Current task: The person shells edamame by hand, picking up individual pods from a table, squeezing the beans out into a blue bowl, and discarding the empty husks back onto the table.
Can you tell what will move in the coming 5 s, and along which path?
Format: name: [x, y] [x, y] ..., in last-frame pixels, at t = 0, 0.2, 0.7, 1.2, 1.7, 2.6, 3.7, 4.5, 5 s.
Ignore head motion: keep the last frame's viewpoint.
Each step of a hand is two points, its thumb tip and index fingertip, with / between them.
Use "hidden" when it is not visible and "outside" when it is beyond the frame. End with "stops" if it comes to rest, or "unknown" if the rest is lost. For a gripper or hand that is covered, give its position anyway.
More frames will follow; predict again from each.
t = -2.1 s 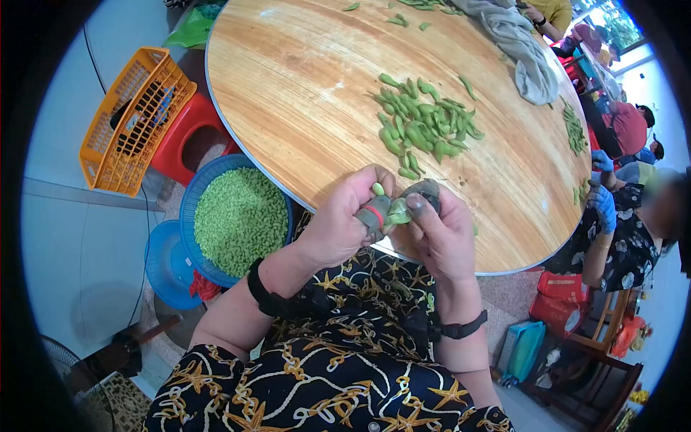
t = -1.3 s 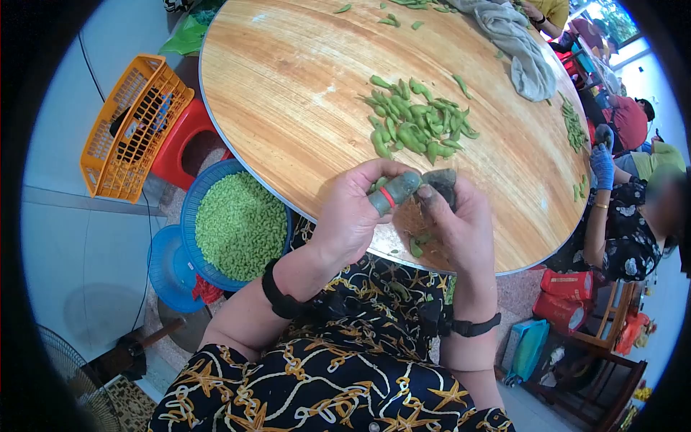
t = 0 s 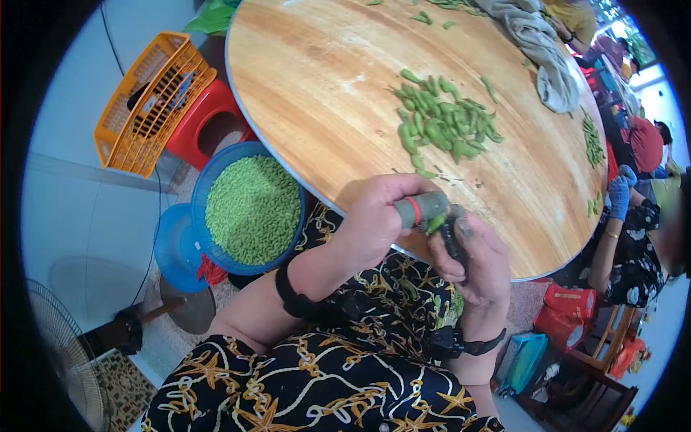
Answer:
small dark-handled blade: [452, 242] [448, 238] [468, 204] [484, 176] [459, 239] hidden [455, 239] [471, 200] [478, 181]
handful of shelled beans: [401, 197] [401, 201] [387, 182] [384, 193] [405, 191] [391, 184] [400, 197] [400, 193] [409, 202]
green edamame pod: [435, 224] [434, 220] [426, 192] [404, 236] hidden hidden hidden hidden hidden
green edamame pod: [417, 161] [417, 161] [417, 161] [456, 156] [441, 203] [418, 186] hidden hidden hidden
green edamame pod: [425, 173] [425, 173] [425, 173] [425, 173] [425, 173] [425, 173] [434, 212] [432, 205] hidden
left hand: [434, 204]/[442, 208] [433, 204]/[434, 203] [409, 198]/[414, 182] [420, 204]/[421, 187] [429, 206]/[439, 187] [415, 192]/[421, 174] [432, 209]/[430, 195] [427, 202]/[432, 190] [429, 213]/[442, 212]
right hand: [459, 220]/[435, 223] [453, 211]/[435, 215] [432, 200]/[423, 205] [464, 168]/[466, 168] [464, 211]/[447, 233] [437, 196]/[425, 206] [457, 213]/[441, 230] [449, 207]/[440, 217] [467, 179]/[473, 171]

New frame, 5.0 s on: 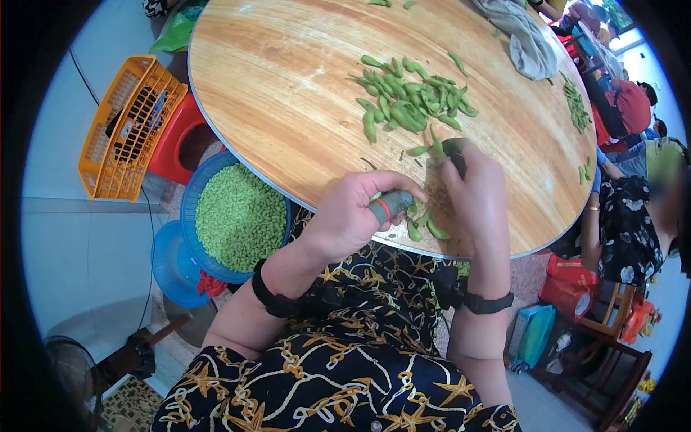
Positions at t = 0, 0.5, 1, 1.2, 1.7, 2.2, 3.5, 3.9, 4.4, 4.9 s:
small dark-handled blade: [458, 163] [461, 209] [460, 210] [454, 213] [446, 197] [460, 174] [448, 245] [439, 248] [450, 219] [458, 193]
handful of shelled beans: [382, 194] [393, 202] [387, 197] [385, 194] [380, 190] [390, 216] [383, 199] [390, 205] [403, 206] [414, 207]
green edamame pod: hidden [437, 197] [430, 209] hidden hidden hidden hidden hidden hidden hidden
green edamame pod: [417, 151] [417, 151] [417, 151] [417, 151] [417, 151] [439, 158] [425, 216] [421, 226] [424, 202] [417, 205]
green edamame pod: [437, 144] [451, 153] stops
left hand: [406, 203]/[420, 200] [428, 210]/[432, 194] [419, 221]/[430, 202] [405, 223]/[428, 199] [406, 206]/[402, 201] [417, 233]/[417, 221] [419, 204]/[419, 200] [428, 210]/[422, 209] [424, 201]/[429, 186] [428, 214]/[431, 192]
right hand: [446, 162]/[451, 152] [435, 206]/[434, 205] [443, 208]/[437, 209] [435, 207]/[434, 210] [422, 195]/[419, 201] [442, 168]/[452, 170] [453, 217]/[434, 234] [437, 221]/[423, 238] [437, 199]/[429, 204] [435, 190]/[435, 179]

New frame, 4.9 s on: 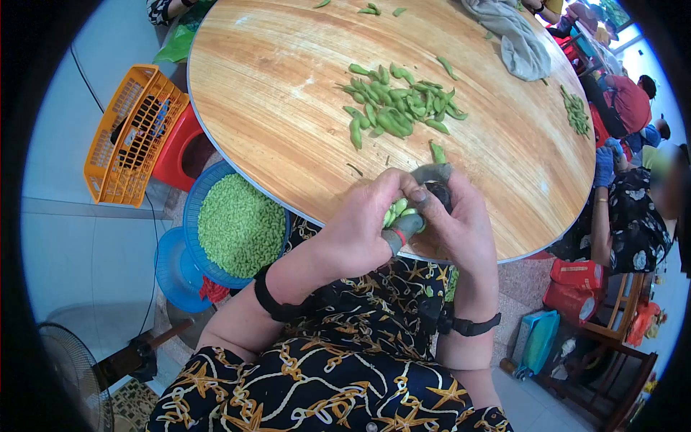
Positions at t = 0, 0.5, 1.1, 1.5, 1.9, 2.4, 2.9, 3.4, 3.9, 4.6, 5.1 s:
small dark-handled blade: [441, 195] [432, 231] [444, 207] [434, 237] [444, 248] [454, 213] [462, 181] hidden hidden [472, 173] [437, 157]
handful of shelled beans: [396, 211] [365, 188] [371, 187] [376, 187] [379, 187] [384, 187] [388, 187] [210, 185] hidden hidden hidden
green edamame pod: [437, 153] [437, 153] [419, 191] [410, 203] [424, 223] [430, 188] [423, 193] hidden hidden hidden hidden
green edamame pod: hidden hidden hidden hidden hidden hidden hidden [352, 130] [352, 130] [361, 132] [378, 157]
green edamame pod: hidden hidden hidden hidden hidden hidden hidden hidden hidden [403, 153] [406, 175]
left hand: [410, 217]/[412, 195] [384, 191]/[394, 186] [412, 193]/[416, 182] [407, 186]/[405, 187] [420, 204]/[419, 199] [419, 188]/[433, 178] [398, 202]/[410, 187] [219, 184]/[223, 176] [347, 206]/[354, 190] [370, 174]/[369, 140] [399, 186]/[404, 157]
right hand: [417, 193]/[417, 182] [420, 238]/[430, 233] [423, 200]/[431, 200] [434, 211]/[420, 230] [440, 217]/[428, 234] [441, 194]/[432, 202] [438, 173]/[440, 168] [385, 150]/[391, 142] [371, 133]/[365, 121] [458, 167]/[460, 156] [437, 162]/[440, 157]

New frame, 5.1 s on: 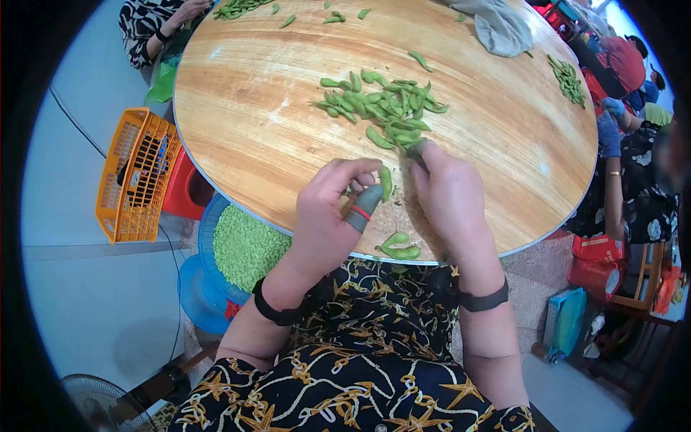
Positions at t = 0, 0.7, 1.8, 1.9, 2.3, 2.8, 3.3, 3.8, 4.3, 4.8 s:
small dark-handled blade: [417, 159] [423, 247] [408, 251] [409, 253] [411, 254] [410, 252] [406, 262] hidden hidden hidden
green edamame pod: [361, 167] [392, 206] [385, 219] [388, 225] [388, 223] [391, 215] [387, 234] [391, 223] [349, 199] hidden
green edamame pod: [385, 183] [385, 180] [385, 180] [385, 180] [385, 180] [385, 180] [385, 180] [385, 180] [375, 186] [407, 202]
left hand: [377, 197]/[377, 167] [391, 200]/[383, 204] [376, 213]/[370, 212] [377, 216]/[370, 217] [380, 212]/[377, 201] [372, 211]/[375, 209] [381, 218]/[373, 219] [390, 238]/[390, 232] [327, 206]/[343, 184] [392, 224]/[399, 192]
right hand: [417, 163]/[420, 157] [419, 216]/[410, 243] [404, 225]/[392, 249] [404, 227]/[391, 246] [404, 226]/[387, 244] [418, 212]/[399, 224] [400, 230]/[379, 242] [397, 234]/[391, 250] [397, 186]/[400, 181] [419, 212]/[415, 213]

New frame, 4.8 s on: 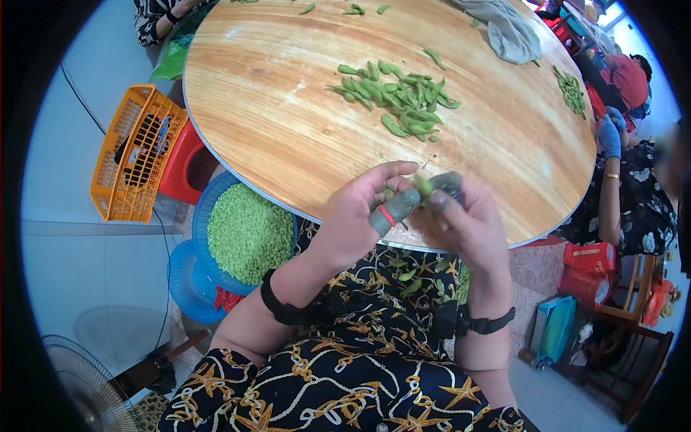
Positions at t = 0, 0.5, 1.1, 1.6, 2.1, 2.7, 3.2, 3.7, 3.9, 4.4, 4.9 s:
small dark-handled blade: hidden [431, 237] hidden hidden [455, 172] [450, 181] [449, 201] [448, 224] hidden hidden hidden
green edamame pod: [422, 186] [406, 208] [401, 186] [376, 160] hidden hidden hidden hidden hidden hidden hidden
green edamame pod: hidden hidden hidden hidden [380, 175] [407, 187] [430, 198] [421, 192] [424, 198] [425, 205] hidden
left hand: [407, 205]/[415, 175] [405, 189]/[407, 186] [414, 194]/[413, 187] [372, 158]/[382, 145] [373, 172]/[388, 149] [413, 195]/[423, 167] [423, 186]/[428, 185] [406, 182]/[408, 181] [410, 188]/[410, 184] [424, 198]/[427, 198] [412, 187]/[414, 170]
right hand: [433, 195]/[429, 197] [429, 210]/[415, 232] [416, 197]/[408, 214] [409, 146]/[406, 154] [441, 169]/[446, 160] [431, 181]/[441, 181] [441, 194]/[429, 203] [445, 195]/[430, 221] [438, 200]/[428, 220] [432, 204]/[419, 211] [427, 193]/[428, 200]

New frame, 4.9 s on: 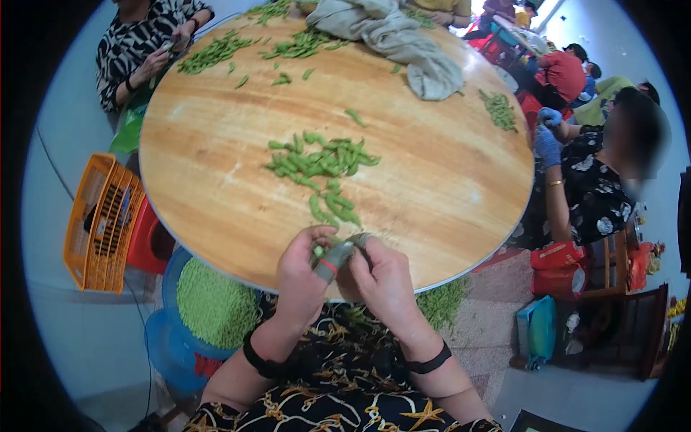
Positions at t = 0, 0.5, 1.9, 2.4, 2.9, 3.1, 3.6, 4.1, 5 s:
small dark-handled blade: hidden hidden hidden hidden [358, 282] [357, 285] [367, 251] [375, 222] hidden
green edamame pod: hidden hidden [345, 208] [339, 230] [332, 257] [328, 251] [319, 239] [347, 266] hidden
green edamame pod: hidden hidden hidden [331, 217] [331, 217] [331, 217] [331, 217] [352, 214] [329, 256]
handful of shelled beans: [318, 251] hidden [316, 248] [312, 250] [302, 249] [307, 256] [300, 252] [312, 265] hidden
left hand: [338, 250]/[338, 235] [331, 267]/[340, 252] [338, 243]/[341, 221] [333, 248]/[336, 238] [324, 250]/[320, 240] [331, 257]/[327, 248] [320, 262]/[321, 237] [328, 270]/[339, 249] [339, 262]/[342, 256]
right hand: [350, 253]/[354, 258] [360, 221]/[368, 215] [358, 218]/[369, 216] [354, 236]/[351, 237] [350, 256]/[341, 276] [346, 260]/[340, 280] [335, 253]/[336, 264] [360, 220]/[364, 215] [344, 266]/[343, 281]

